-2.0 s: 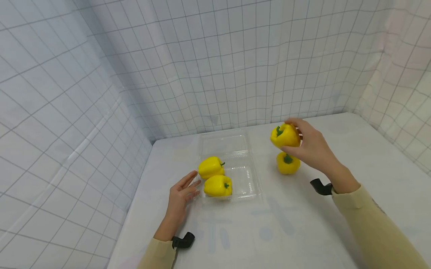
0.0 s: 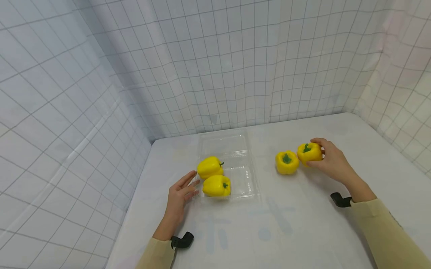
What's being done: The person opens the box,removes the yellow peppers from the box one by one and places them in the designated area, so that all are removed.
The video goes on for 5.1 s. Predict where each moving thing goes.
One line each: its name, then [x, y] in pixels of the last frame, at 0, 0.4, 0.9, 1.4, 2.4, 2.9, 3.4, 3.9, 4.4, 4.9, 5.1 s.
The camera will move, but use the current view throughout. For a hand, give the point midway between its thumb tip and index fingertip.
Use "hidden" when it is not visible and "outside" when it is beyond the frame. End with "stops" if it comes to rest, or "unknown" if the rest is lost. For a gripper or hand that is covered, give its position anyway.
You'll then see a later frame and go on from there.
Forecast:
yellow bell pepper: [310, 154] [309, 157] [310, 158] [309, 158] [309, 160] stops
right hand: [302, 152] [301, 155] [301, 155] [300, 156] [298, 159] [298, 159] [297, 159] [299, 154] [296, 148] [283, 145] [276, 145]

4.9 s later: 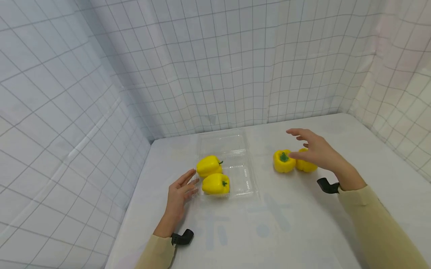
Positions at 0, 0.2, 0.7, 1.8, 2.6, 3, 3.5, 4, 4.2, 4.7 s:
yellow bell pepper: [209, 167] [209, 167] [209, 167] [209, 167] [210, 166] [210, 166] [210, 166] [210, 161] [212, 160] [211, 158]
right hand: [281, 143] [274, 143] [253, 145] [212, 157] [206, 162] [204, 162] [204, 162] [203, 159] stops

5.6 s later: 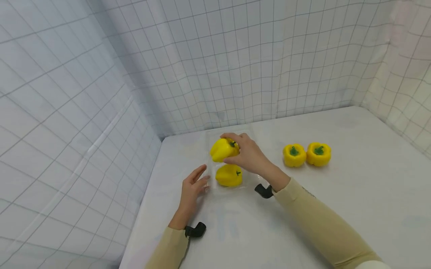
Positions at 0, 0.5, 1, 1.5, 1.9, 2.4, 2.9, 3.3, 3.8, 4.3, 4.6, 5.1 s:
yellow bell pepper: [224, 149] [232, 152] [242, 152] [253, 155] [262, 157] [276, 159] [287, 161] [293, 163] [298, 168] [302, 172] stops
right hand: [216, 149] [223, 150] [233, 149] [245, 151] [253, 153] [265, 154] [275, 155] [281, 158] [287, 162] [289, 165] stops

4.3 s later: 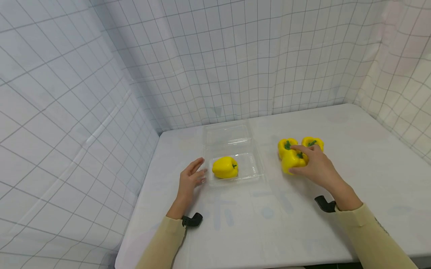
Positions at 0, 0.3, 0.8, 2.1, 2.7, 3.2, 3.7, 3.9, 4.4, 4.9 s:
right hand: [284, 159] [284, 160] [284, 161] [285, 155] [276, 150] [265, 150] [258, 151] [253, 154] [239, 158] [228, 163]

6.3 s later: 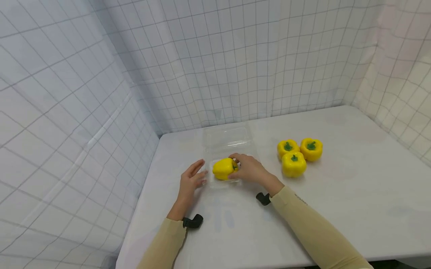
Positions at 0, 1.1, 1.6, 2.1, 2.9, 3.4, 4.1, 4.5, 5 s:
yellow bell pepper: [225, 169] [226, 165] [227, 160] [229, 154] [234, 148] [239, 144] [249, 135] [258, 128] [269, 122]
right hand: [222, 167] [221, 164] [223, 160] [227, 154] [232, 147] [237, 144] [247, 135] [256, 129] [268, 123]

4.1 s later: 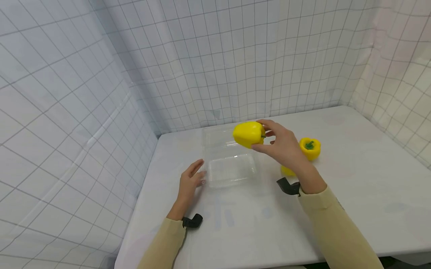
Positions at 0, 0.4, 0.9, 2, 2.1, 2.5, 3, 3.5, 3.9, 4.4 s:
yellow bell pepper: [249, 134] [257, 128] [269, 122] [294, 121] [295, 121] [303, 126] [311, 134] [318, 142] [319, 148] [322, 154]
right hand: [247, 134] [255, 129] [267, 122] [291, 120] [293, 120] [300, 125] [308, 134] [316, 142] [316, 148] [317, 154]

